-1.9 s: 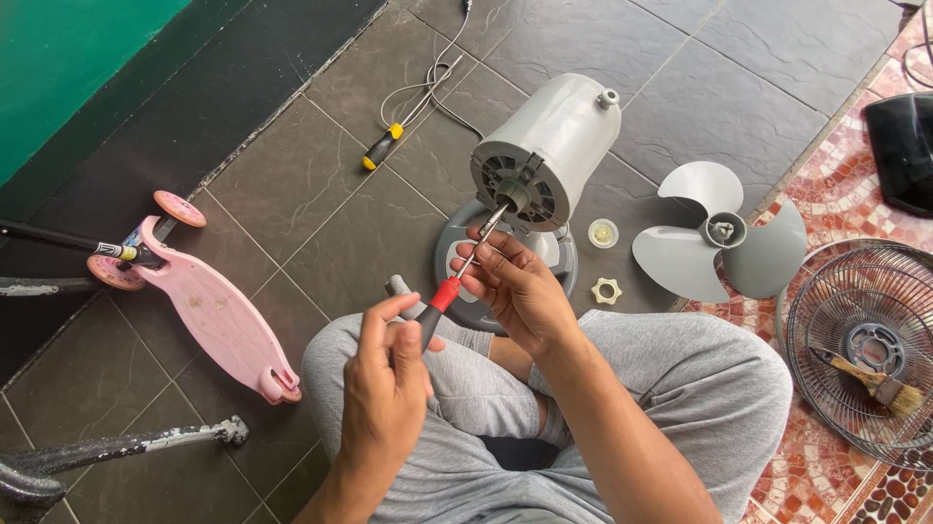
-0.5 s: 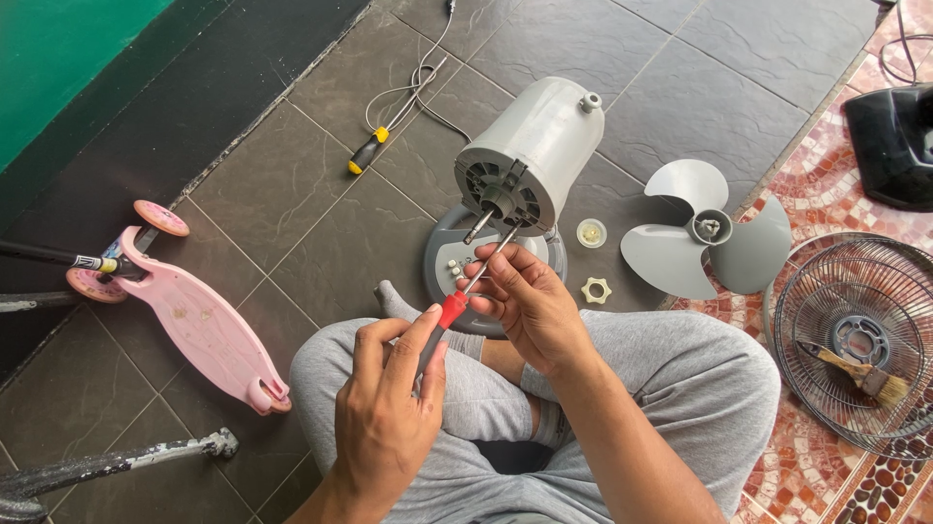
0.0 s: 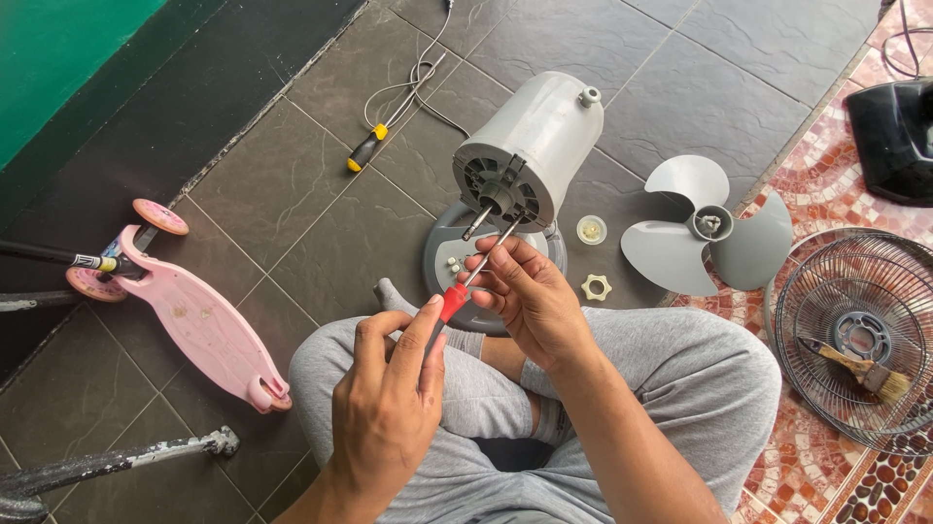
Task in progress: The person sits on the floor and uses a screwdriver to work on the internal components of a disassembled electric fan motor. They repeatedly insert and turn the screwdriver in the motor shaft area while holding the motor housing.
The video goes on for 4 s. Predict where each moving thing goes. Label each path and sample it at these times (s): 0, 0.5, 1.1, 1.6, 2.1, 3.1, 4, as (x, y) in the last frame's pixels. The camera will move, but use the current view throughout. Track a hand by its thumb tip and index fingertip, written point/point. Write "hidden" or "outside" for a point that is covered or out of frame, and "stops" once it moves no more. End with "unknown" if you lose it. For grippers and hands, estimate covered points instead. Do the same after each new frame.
red and black screwdriver: (455, 298) (465, 298) (453, 302) (441, 296) (449, 310) (447, 316) (466, 322)
grey desk fan motor housing: (529, 150) (529, 150) (521, 156) (522, 158) (516, 162) (513, 164) (527, 156)
left hand: (445, 343)/(434, 298) (434, 346)/(450, 291) (446, 342)/(438, 290) (434, 320)/(438, 293) (415, 312)/(464, 332) (428, 314)/(462, 343) (440, 318)/(475, 348)
right hand: (505, 252)/(482, 248) (615, 62)/(606, 40) (572, 80)/(551, 75) (582, 85)/(563, 81) (572, 91)/(559, 83) (569, 96)/(565, 93) (522, 281)/(487, 268)

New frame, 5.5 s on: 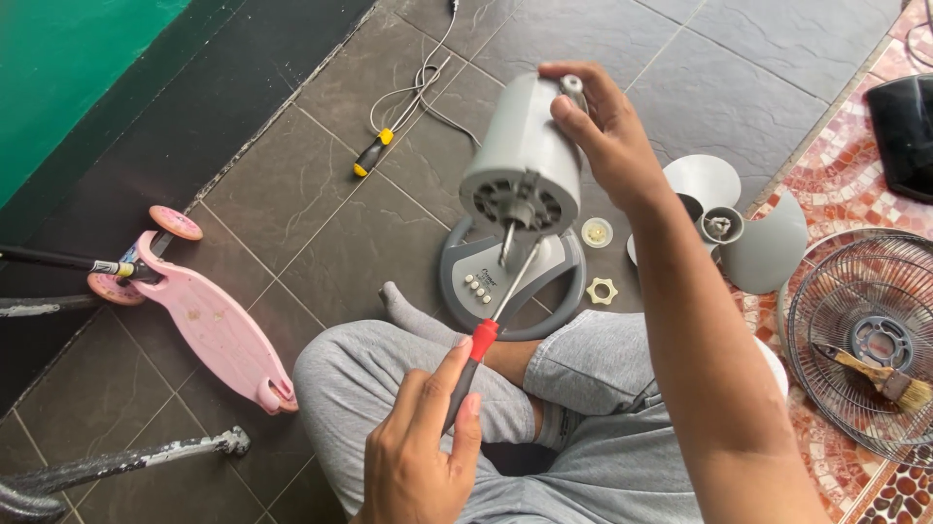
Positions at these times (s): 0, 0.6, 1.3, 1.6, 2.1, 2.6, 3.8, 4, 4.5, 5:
red and black screwdriver: (484, 338) (474, 346) (478, 346) (477, 346) (474, 344) (469, 343) (487, 351) (488, 353) (501, 369) (507, 371)
grey desk fan motor housing: (525, 153) (556, 192) (556, 190) (558, 190) (556, 188) (553, 188) (566, 179) stops
left hand: (474, 399)/(462, 339) (458, 404)/(455, 347) (459, 405)/(459, 349) (457, 407)/(457, 350) (456, 402)/(452, 347) (463, 384)/(451, 331) (458, 343)/(499, 376) (462, 349)/(509, 373) (484, 422)/(469, 382) (460, 397)/(500, 393)
right hand: (561, 105)/(552, 71) (624, 128)/(631, 126) (626, 127)/(628, 126) (626, 126)/(627, 126) (626, 125)/(627, 125) (626, 124)/(623, 122) (545, 314)/(527, 304) (539, 310)/(502, 301) (540, 319)/(519, 324) (675, 208)/(666, 212)

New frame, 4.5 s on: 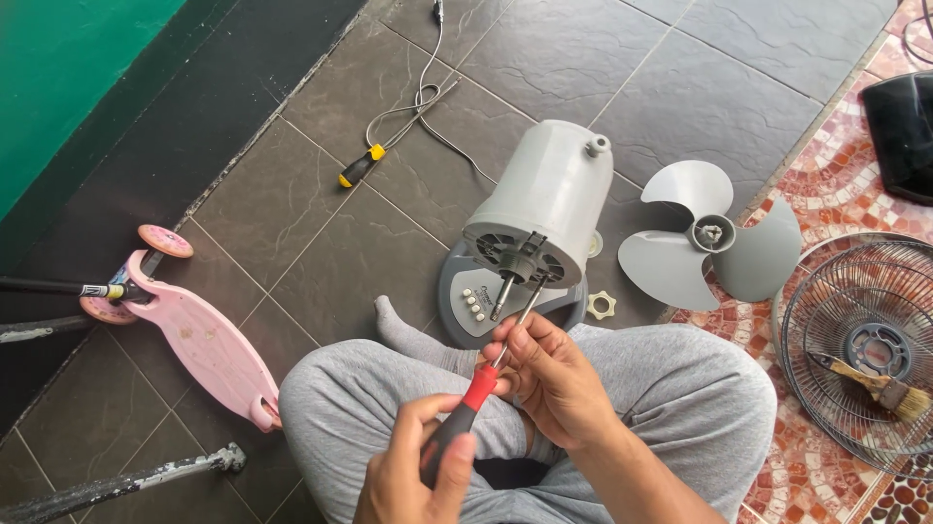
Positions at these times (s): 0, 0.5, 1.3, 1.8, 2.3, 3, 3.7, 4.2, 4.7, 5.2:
red and black screwdriver: (481, 384) (490, 382) (519, 387) (520, 387) (540, 388) (548, 387) (555, 390) (550, 387) (543, 387) (542, 388)
left hand: (463, 443)/(448, 400) (441, 411)/(483, 404) (513, 441)/(521, 417) (498, 427)/(526, 404) (528, 446)/(549, 416) (547, 440)/(556, 400) (530, 428)/(558, 389) (524, 442)/(558, 399) (550, 440)/(566, 395) (536, 414)/(554, 386)
right hand: (521, 329)/(500, 335) (655, 216)/(646, 218) (526, 342)/(516, 354) (537, 330)/(516, 333) (553, 319)/(537, 328) (550, 306)/(546, 312) (578, 309)/(551, 306) (574, 302)/(551, 302) (559, 292)/(554, 299) (570, 298)/(553, 300)

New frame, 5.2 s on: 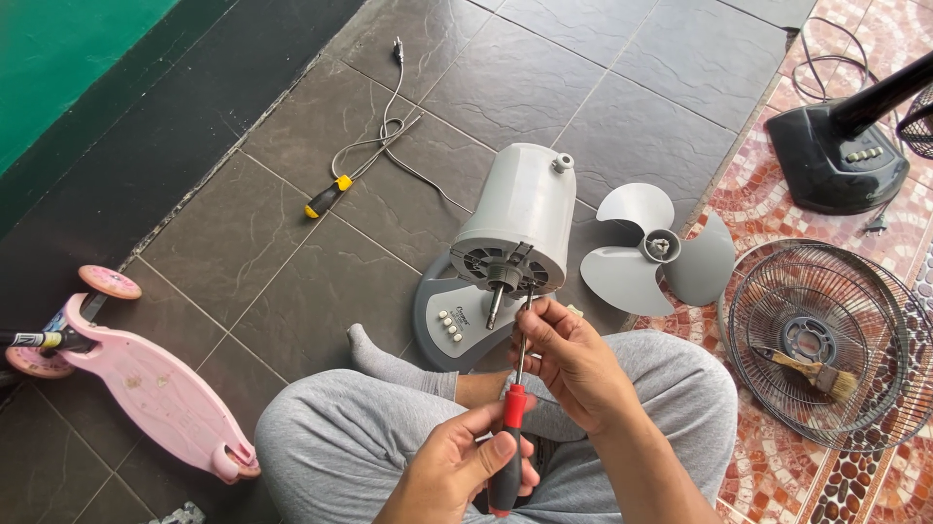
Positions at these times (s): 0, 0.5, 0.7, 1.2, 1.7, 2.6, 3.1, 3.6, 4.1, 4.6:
red and black screwdriver: (515, 405) (495, 415) (485, 429) (463, 385) (451, 383) (448, 383) (446, 381) (433, 377) (421, 360) (421, 356)
grey desk fan motor housing: (516, 217) (516, 217) (516, 217) (507, 223) (502, 229) (504, 230) (507, 228) (508, 228) (506, 237) (505, 239)
left hand: (510, 431)/(525, 402) (493, 450)/(517, 409) (485, 469)/(469, 400) (465, 428)/(450, 371) (455, 424)/(438, 368) (453, 425)/(436, 368) (449, 426)/(433, 365) (424, 411)/(420, 361) (417, 403)/(411, 343) (423, 378)/(414, 331)
right hand: (536, 315)/(520, 318) (533, 318)/(519, 323) (535, 334)/(523, 339) (522, 181)/(531, 129) (507, 191)/(515, 159) (508, 192)/(517, 158) (509, 193)/(518, 159) (508, 192)/(519, 160) (497, 193)/(513, 164) (505, 188)/(508, 168)

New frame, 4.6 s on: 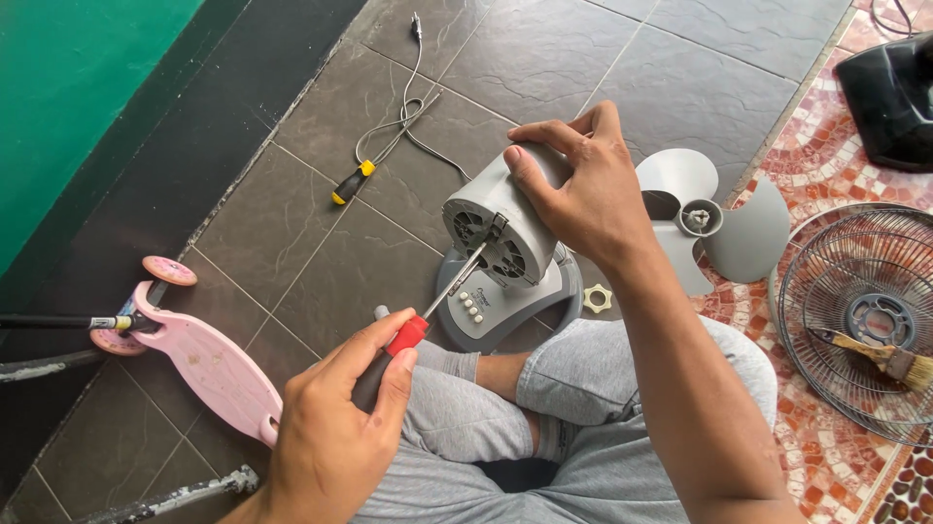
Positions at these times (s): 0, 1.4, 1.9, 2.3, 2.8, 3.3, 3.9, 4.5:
red and black screwdriver: (410, 333) (413, 327) (415, 320) (413, 319) (423, 321) (419, 322) (425, 333) (432, 348)
grey desk fan motor housing: (507, 213) (525, 180) stops
left hand: (412, 355)/(403, 309) (399, 371)/(375, 335) (389, 372)/(372, 336) (389, 381)/(352, 350) (385, 378)/(368, 359) (404, 404)/(340, 359) (386, 394)/(373, 393) (355, 384)/(393, 478)
right hand: (508, 158)/(516, 136) (457, 289)/(433, 265) (458, 279)/(436, 253) (465, 272)/(439, 248) (474, 267)/(442, 248) (472, 268)/(444, 247) (478, 264)/(450, 247) (463, 347)/(423, 321)

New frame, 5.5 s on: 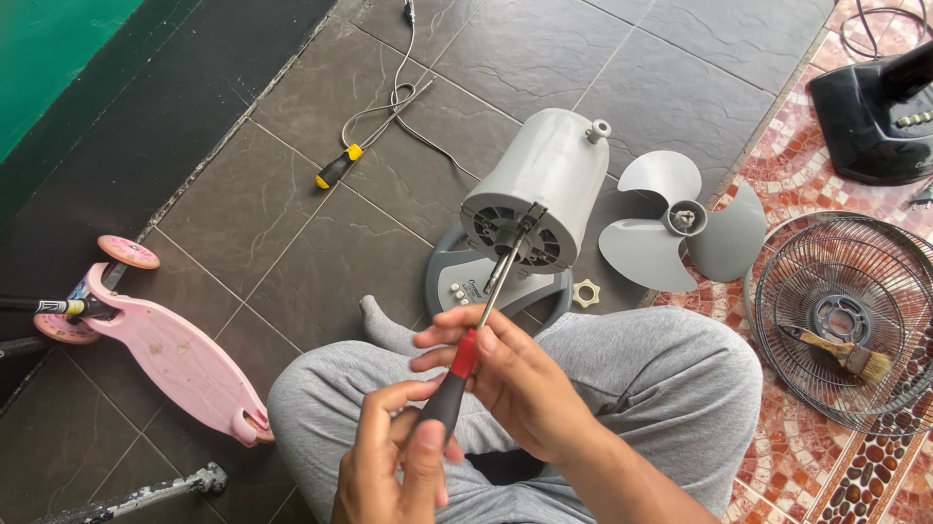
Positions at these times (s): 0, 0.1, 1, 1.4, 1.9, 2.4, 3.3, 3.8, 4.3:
red and black screwdriver: (466, 352) (463, 350) (464, 348) (466, 352) (469, 354) (462, 351) (463, 354) (414, 403) (441, 214)
left hand: (436, 416)/(433, 384) (410, 410)/(441, 388) (411, 407)/(430, 383) (422, 407)/(429, 392) (463, 453)/(431, 399) (448, 424)/(426, 376) (410, 393)/(432, 363) (436, 423)/(436, 373) (486, 224)/(481, 200)
right hand: (495, 349)/(459, 336) (482, 354)/(457, 336) (470, 350)/(459, 328) (477, 344)/(466, 331) (461, 339)/(460, 323) (465, 334)/(457, 322) (482, 348)/(458, 329) (479, 386)/(483, 368) (545, 262)/(596, 233)

